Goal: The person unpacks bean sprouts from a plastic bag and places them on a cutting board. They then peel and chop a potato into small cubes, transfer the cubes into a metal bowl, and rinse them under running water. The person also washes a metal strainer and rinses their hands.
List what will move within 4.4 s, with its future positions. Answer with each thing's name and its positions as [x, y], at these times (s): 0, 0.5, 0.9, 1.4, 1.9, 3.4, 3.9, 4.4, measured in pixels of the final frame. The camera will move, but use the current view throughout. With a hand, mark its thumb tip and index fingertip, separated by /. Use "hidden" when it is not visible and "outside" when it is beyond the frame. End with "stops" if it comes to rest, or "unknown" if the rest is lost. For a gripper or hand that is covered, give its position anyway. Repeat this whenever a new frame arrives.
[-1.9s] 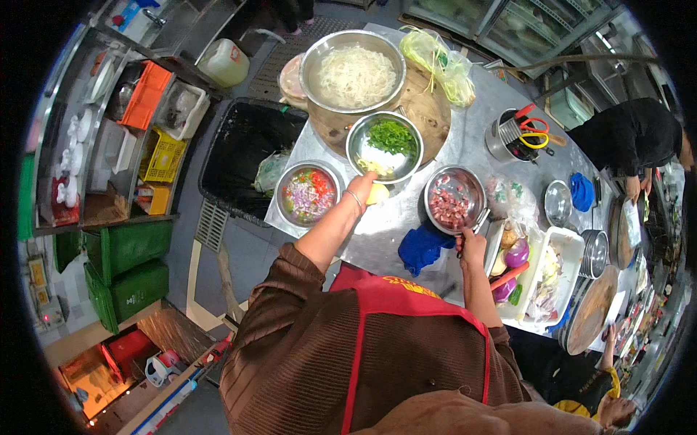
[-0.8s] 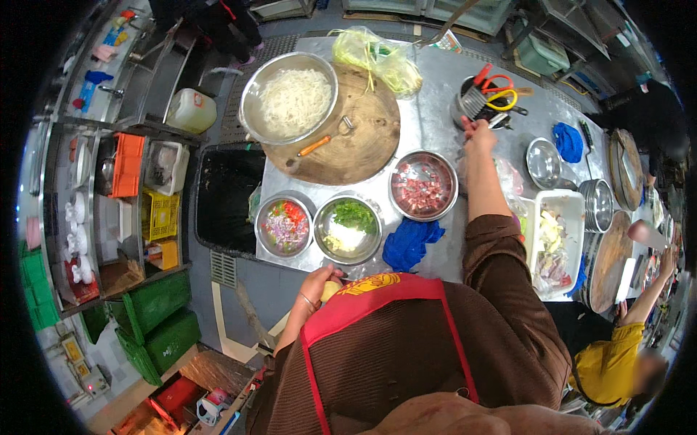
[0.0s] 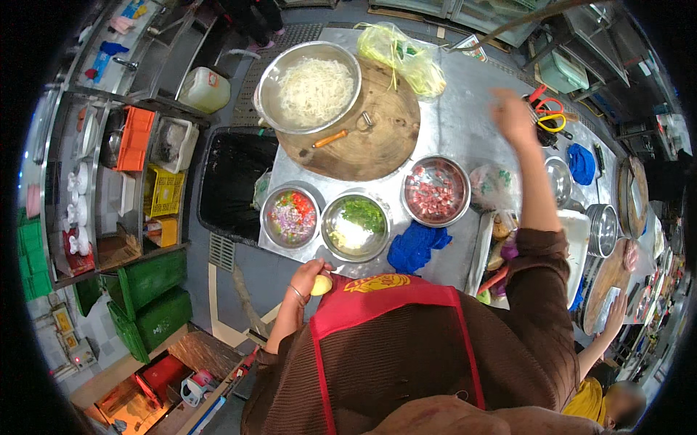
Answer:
peeled potato piece: [320, 285] [295, 258] [280, 231] [282, 168] [289, 151] hidden [346, 143] hidden
orange-handled peeler: [340, 134] [378, 133] [526, 114] [517, 111] stops
plastic bag of yellow-green vegetables: [401, 59] [401, 59] [401, 59] [398, 54] [396, 55] [446, 105] [440, 108] [447, 118]
left hand: [320, 259]/[329, 268] [294, 233]/[308, 240] [275, 208]/[292, 216] [280, 147]/[295, 153] [287, 132]/[299, 141] [446, 113]/[433, 104] [460, 139]/[452, 140] [436, 105]/[438, 96]
right hand: [494, 108]/[494, 90] [399, 140]/[399, 135] [541, 125]/[539, 111] [384, 72]/[405, 52] [415, 60]/[418, 60] [483, 151]/[484, 129] [485, 156]/[485, 135] [494, 155]/[492, 138]

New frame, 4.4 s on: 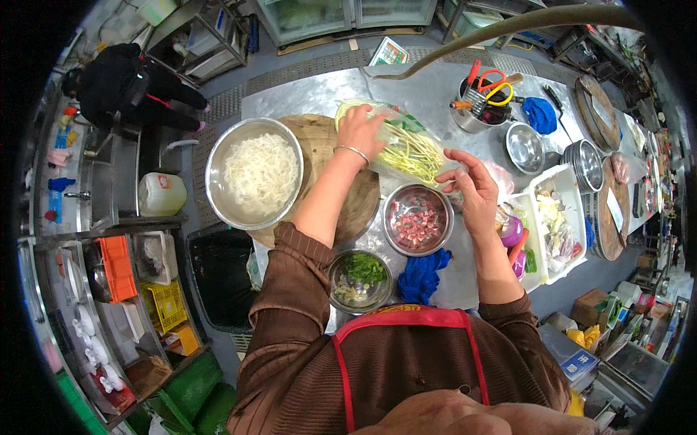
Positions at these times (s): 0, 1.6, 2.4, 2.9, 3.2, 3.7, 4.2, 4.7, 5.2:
plastic bag of yellow-green vegetables: [397, 145] [382, 144] [396, 166] [395, 166] [396, 159] [378, 160] [395, 150] [385, 138] [394, 165]
left hand: [382, 136]/[380, 126] [328, 152]/[336, 145] [413, 138]/[416, 137] [395, 113]/[410, 130] [409, 142]/[409, 138] [407, 153]/[413, 119] [347, 151]/[343, 154] [392, 159]/[398, 153] [374, 149]/[385, 146]
right hand: [460, 171]/[452, 153] [421, 152]/[426, 139] [408, 127]/[404, 102] [420, 159]/[420, 156] [427, 154]/[426, 145] [393, 138]/[383, 129] [449, 121]/[454, 132] [389, 165]/[385, 157] [401, 155]/[402, 155]

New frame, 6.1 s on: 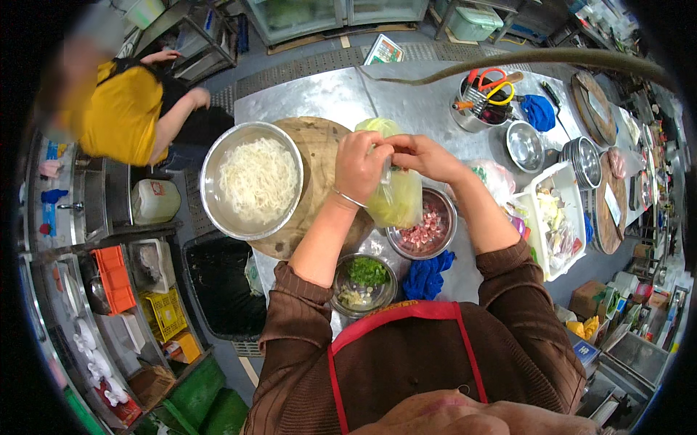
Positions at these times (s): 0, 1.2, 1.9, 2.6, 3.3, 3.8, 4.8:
plastic bag of yellow-green vegetables: [390, 183] [417, 87] [425, 87] [481, 93] [475, 100] stops
large steel bowl of white shreds: [252, 181] [252, 181] [263, 182] [373, 154] [426, 129] stops
left hand: [384, 154]/[389, 148] [241, 238]/[222, 232] [259, 234]/[245, 214] [338, 204]/[327, 180] [408, 164]/[394, 143] [380, 175]/[379, 170] [342, 195]/[330, 164]
right hand: [392, 157]/[382, 152] [421, 86]/[415, 76] [383, 120]/[379, 106] [484, 125]/[480, 117] [527, 145]/[523, 139] [498, 193]/[492, 187] [342, 230]/[332, 214]

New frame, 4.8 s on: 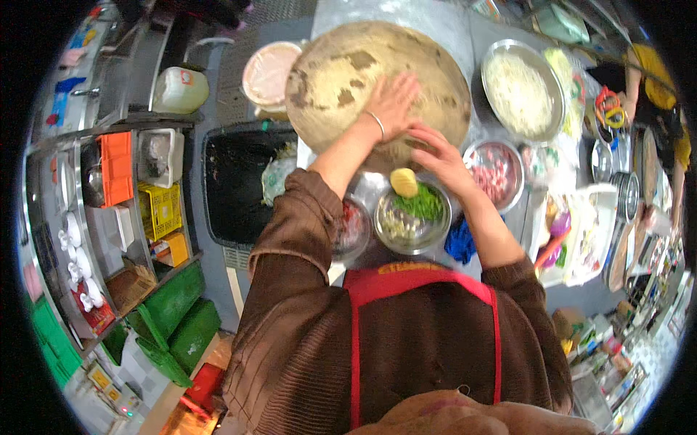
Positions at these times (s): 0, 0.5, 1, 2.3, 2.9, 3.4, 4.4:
peeled potato piece: [404, 182] [404, 182] hidden [450, 199] [449, 198] [387, 128] [373, 123]
left hand: [419, 119]/[418, 84] [285, 104]/[265, 90] [329, 146]/[317, 120] [395, 146]/[393, 143] [412, 112]/[404, 75] [250, 142]/[231, 138] [357, 166]/[340, 140]
right hand: [420, 152]/[413, 133] [419, 201]/[414, 193] [399, 230]/[388, 212] [466, 196]/[450, 177] [465, 196]/[450, 175] [385, 139]/[388, 119] [608, 270]/[602, 274]

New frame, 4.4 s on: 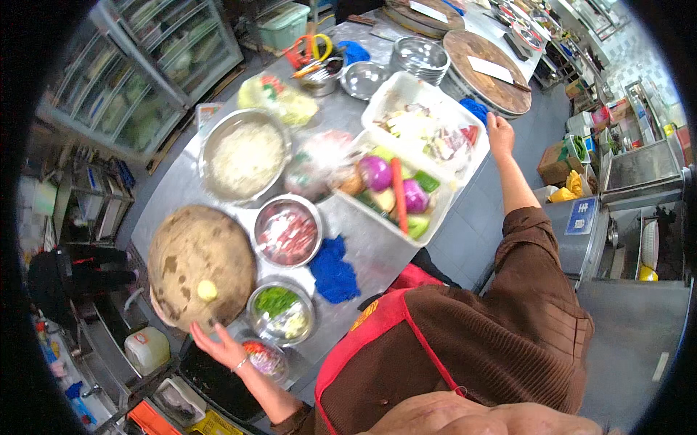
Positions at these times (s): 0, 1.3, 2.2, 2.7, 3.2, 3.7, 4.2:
steel cleaver: [493, 71] [504, 95] [198, 282] [187, 294] [184, 304] stops
left hand: [215, 326]/[194, 323] [227, 312]/[205, 316] [213, 290]/[198, 290] [210, 296]/[200, 298] stops
right hand: [487, 116]/[490, 124] [505, 132]/[508, 141] [233, 291]/[236, 282] [222, 302]/[224, 292] [227, 311]/[225, 299] [227, 307]/[227, 298] [220, 305]/[222, 299]

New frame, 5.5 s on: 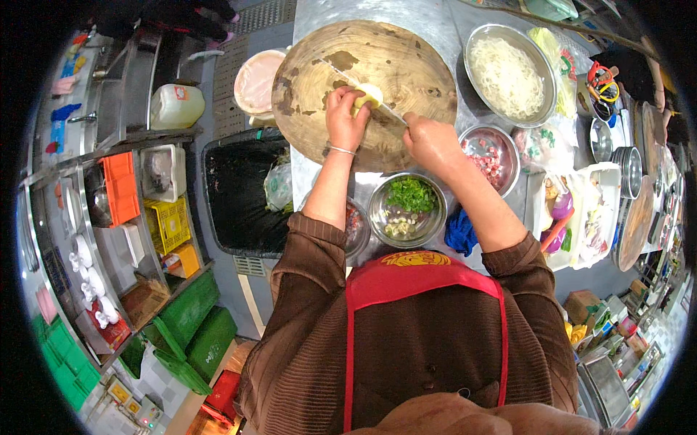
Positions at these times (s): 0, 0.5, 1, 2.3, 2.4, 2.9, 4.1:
steel cleaver: [367, 92] [365, 92] [360, 84] [388, 75] [375, 81] [372, 90] [351, 78]
left hand: [367, 107]/[362, 97] [367, 109]/[362, 96] [361, 106]/[358, 99] [389, 106]/[368, 86] [389, 107]/[363, 89] [374, 113]/[368, 99] [375, 113]/[366, 102]
right hand: [409, 133]/[413, 128] [410, 130]/[416, 125] [405, 121]/[409, 118] [418, 119]/[425, 117] [414, 120]/[420, 117] [413, 124]/[419, 122] [401, 118]/[406, 114]

